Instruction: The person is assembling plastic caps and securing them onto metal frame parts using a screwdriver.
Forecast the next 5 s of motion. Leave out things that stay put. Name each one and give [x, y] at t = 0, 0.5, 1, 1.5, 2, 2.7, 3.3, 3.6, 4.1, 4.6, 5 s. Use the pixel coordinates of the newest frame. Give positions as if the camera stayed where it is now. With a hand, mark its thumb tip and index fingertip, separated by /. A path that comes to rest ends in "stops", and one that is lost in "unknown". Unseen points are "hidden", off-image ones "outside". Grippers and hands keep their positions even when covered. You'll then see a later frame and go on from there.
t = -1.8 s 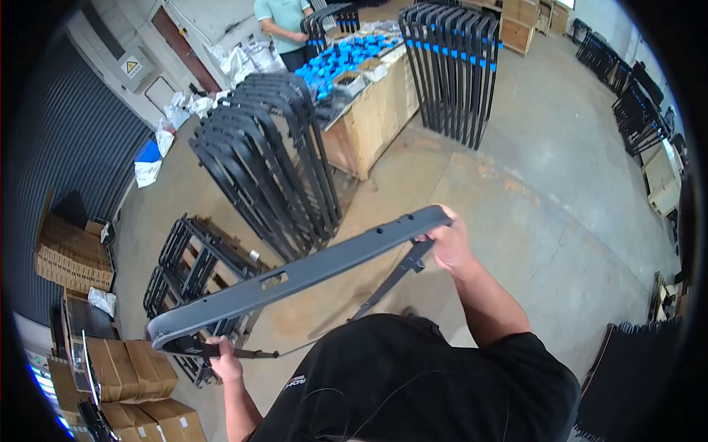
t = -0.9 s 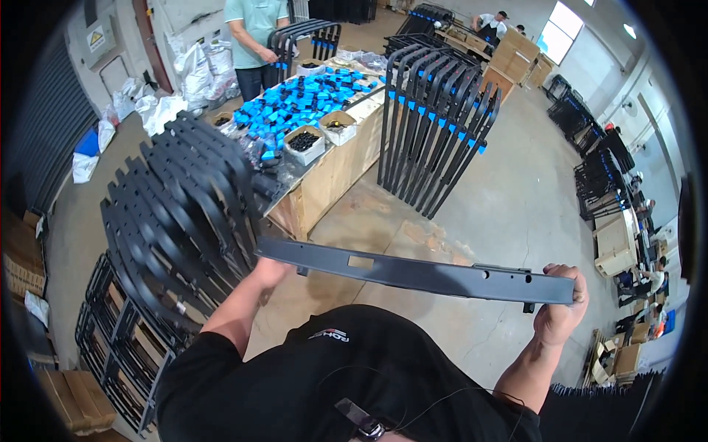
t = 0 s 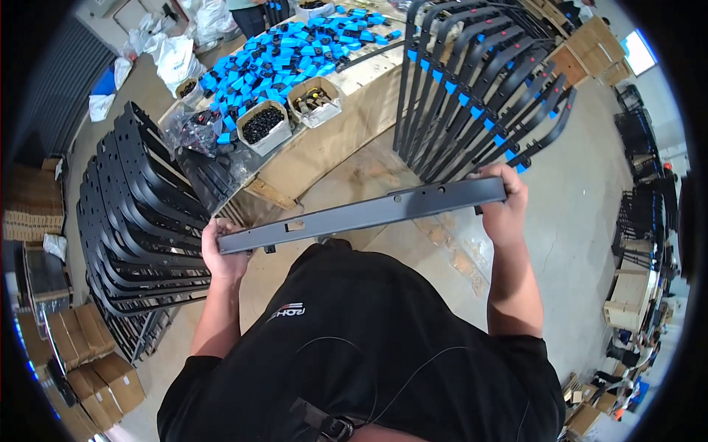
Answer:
black U-shaped metal frame: [363, 214] [301, 139] [275, 104] [272, 79] [287, 81] [284, 92] [281, 89] [279, 85] [273, 81] stops
metal pliers: [317, 107] [317, 107] [317, 107] [317, 107] [317, 107] [317, 107] [318, 112] [304, 114] [302, 118] [312, 107] [307, 118]
left hand: [209, 220]/[226, 229] [189, 197]/[200, 200] [180, 170]/[189, 175] [181, 124]/[181, 131] [220, 101]/[211, 113] [214, 106]/[209, 116] [218, 99]/[213, 111] [221, 100]/[216, 112] [223, 95]/[217, 109] stops
right hand: [477, 189]/[485, 186] [384, 85]/[389, 88] [341, 65]/[340, 61] [338, 65]/[340, 49] [356, 89]/[357, 82] [447, 24]/[450, 13] [320, 126]/[329, 137] [304, 126]/[311, 133] [308, 118]/[310, 126] [317, 105]/[316, 109] [325, 133]/[325, 135]

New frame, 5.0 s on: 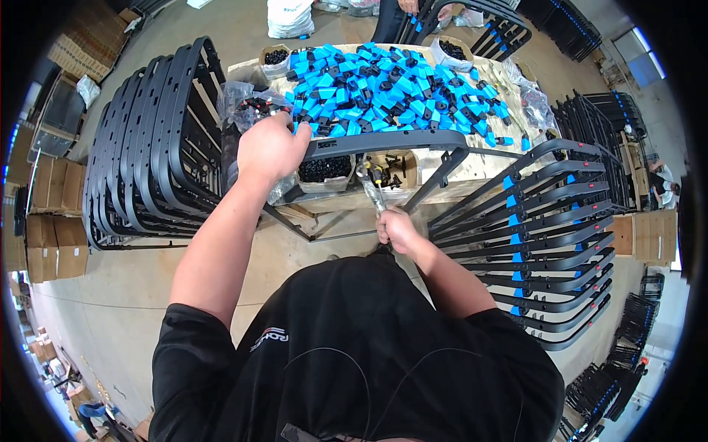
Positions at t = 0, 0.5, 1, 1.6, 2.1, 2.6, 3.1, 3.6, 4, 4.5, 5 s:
metal pliers: [373, 191] [342, 188] [338, 183] stops
yellow and black screwdriver: [377, 177] [342, 175] stops
right hand: [379, 215]/[378, 216] [340, 208]/[344, 212] [337, 202]/[337, 202] [336, 195]/[339, 208] [340, 198]/[342, 206] [340, 197]/[343, 205] [333, 194]/[337, 200] [333, 189]/[338, 197] [387, 163]/[388, 159] [375, 169]/[377, 164] [399, 182]/[394, 183]

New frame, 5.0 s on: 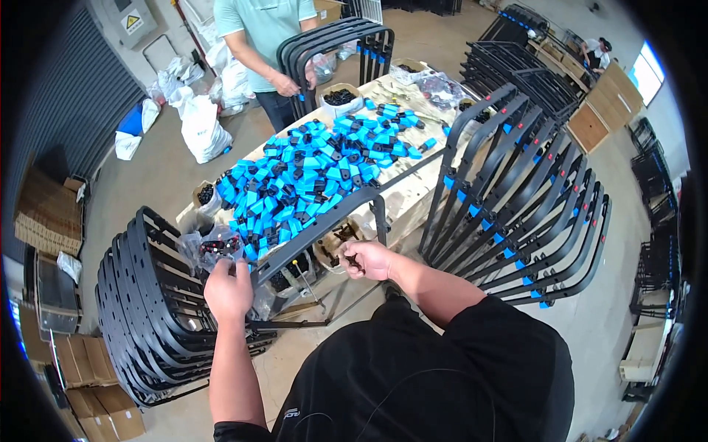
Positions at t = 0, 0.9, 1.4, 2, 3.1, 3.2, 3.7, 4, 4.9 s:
black U-shaped metal frame: [304, 239] [306, 254] [308, 257] [306, 248] [288, 247] stops
blue and black plastic cap: hidden hidden [372, 181] [376, 176] [371, 262] [371, 260] [362, 272] [335, 287] [293, 376]
blue and black plastic cap: hidden hidden hidden [394, 178] [356, 298] [356, 295] [351, 277] [326, 295] [288, 385]
left hand: [241, 262]/[235, 270] [234, 270]/[230, 279] [231, 268]/[228, 276] [233, 264]/[228, 272] [361, 302]/[354, 293] [366, 302]/[353, 290] [365, 267]/[362, 261] [333, 280]/[333, 274] [289, 378]/[288, 364]
right hand: [347, 252]/[343, 256] [368, 176]/[376, 174] [371, 184]/[380, 179] [386, 185]/[395, 187] [363, 282]/[365, 284] [361, 279]/[363, 282] [372, 286]/[371, 269] [355, 267]/[353, 267] [273, 281]/[280, 278]

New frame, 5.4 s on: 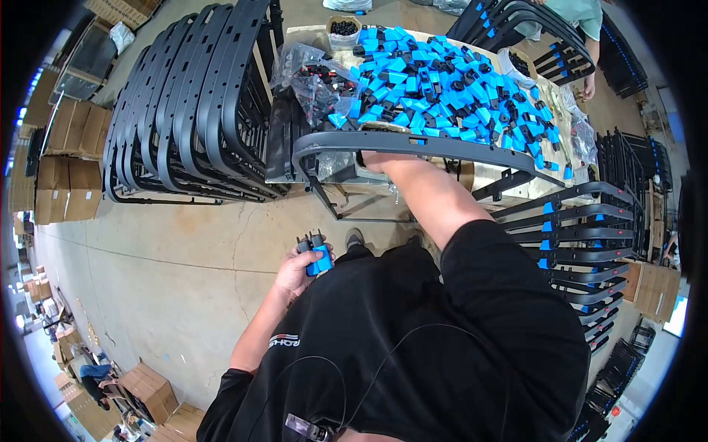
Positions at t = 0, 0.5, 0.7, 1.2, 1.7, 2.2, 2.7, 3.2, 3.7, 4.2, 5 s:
blue and black plastic cap: [321, 254] [304, 260] [301, 262] [309, 249] [315, 245] [314, 248] [342, 223] [415, 219] [461, 225] [480, 217] [477, 209]
blue and black plastic cap: [308, 259] [291, 267] [288, 268] [297, 257] [303, 253] [301, 254] [329, 226] [405, 215] [454, 222] [472, 219] [470, 215]
handful of black screws: hidden hidden hidden hidden hidden hidden [442, 216] [483, 246] [510, 250] hidden hidden
left hand: [320, 254]/[324, 240] [300, 261]/[303, 246] [298, 261]/[301, 247] [307, 251]/[310, 237] [313, 244]/[319, 234] [311, 246]/[318, 238] [345, 217]/[350, 216] [424, 218]/[423, 220] [473, 224]/[466, 221] [487, 218]/[481, 212] [479, 211]/[478, 202]
right hand: [371, 144]/[371, 140] [362, 133]/[366, 134] [364, 140]/[367, 138] [362, 137]/[365, 129] [373, 148]/[374, 142] [370, 141]/[375, 136] [447, 204]/[439, 213] [497, 238]/[480, 226] [518, 229]/[511, 245] [497, 199]/[492, 215] [488, 190]/[475, 202]

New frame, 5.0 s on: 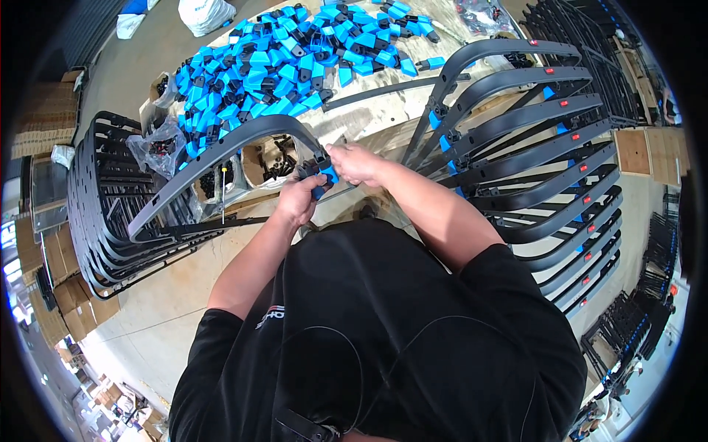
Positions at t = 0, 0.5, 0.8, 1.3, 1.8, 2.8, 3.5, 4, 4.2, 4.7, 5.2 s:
blue and black plastic cap: [315, 186] [316, 186] [306, 187] [309, 201] [296, 197] [315, 194] [312, 191] [315, 195] stops
handful of black screws: hidden hidden [353, 165] [333, 194] [335, 195] hidden hidden hidden hidden hidden hidden
left hand: [324, 176]/[323, 165] [323, 176]/[323, 163] [314, 178]/[312, 175] [319, 197]/[317, 184] [314, 194]/[315, 183] [310, 156]/[317, 167] [311, 153]/[316, 165] [314, 155]/[317, 165] [312, 157]/[316, 161] [312, 156]/[315, 165] [312, 150]/[318, 164]
right hand: [328, 146]/[328, 164] [329, 140]/[330, 153] [342, 143]/[339, 160] [329, 156]/[314, 179] [324, 179]/[319, 189] [326, 159]/[334, 154] stops

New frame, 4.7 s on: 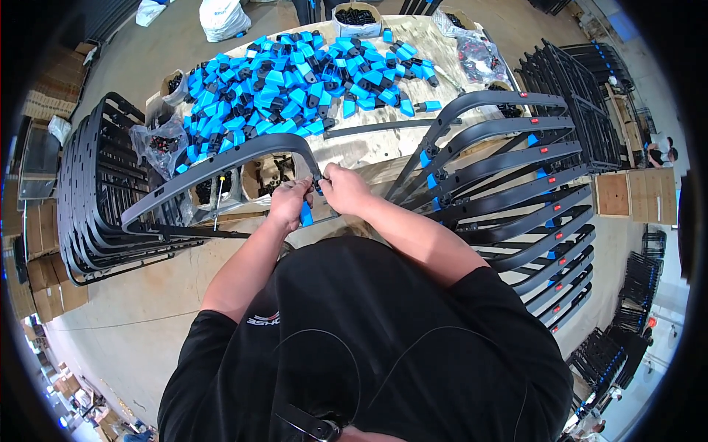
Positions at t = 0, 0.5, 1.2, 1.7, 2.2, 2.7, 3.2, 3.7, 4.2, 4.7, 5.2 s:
black U-shaped metal frame: [217, 164] [215, 164] [213, 164] [216, 163] [216, 164] [215, 165] [214, 166] [209, 169] [209, 168] [200, 169] [200, 169]
blue and black plastic cap: [305, 213] [310, 214] [305, 215] [304, 212] [302, 216] [306, 215] [303, 217] [315, 213] [269, 229] [223, 246] [180, 263]
left hand: [309, 178]/[311, 187] [310, 173]/[314, 187] [307, 182]/[311, 181] [307, 181]/[308, 178] [308, 183]/[311, 184] [305, 177]/[310, 184] [308, 178]/[312, 189] [316, 173]/[321, 184] [319, 179]/[314, 188] [279, 243]/[278, 236] [171, 242]/[172, 243]
right hand: [322, 183]/[331, 180] [323, 182]/[332, 180] [323, 182]/[332, 180] [323, 183]/[332, 181] [322, 182]/[331, 180] [323, 183]/[332, 180] [322, 182]/[331, 179] [326, 180]/[334, 177] [331, 179]/[339, 181] [273, 208]/[263, 221] [179, 274]/[183, 259]

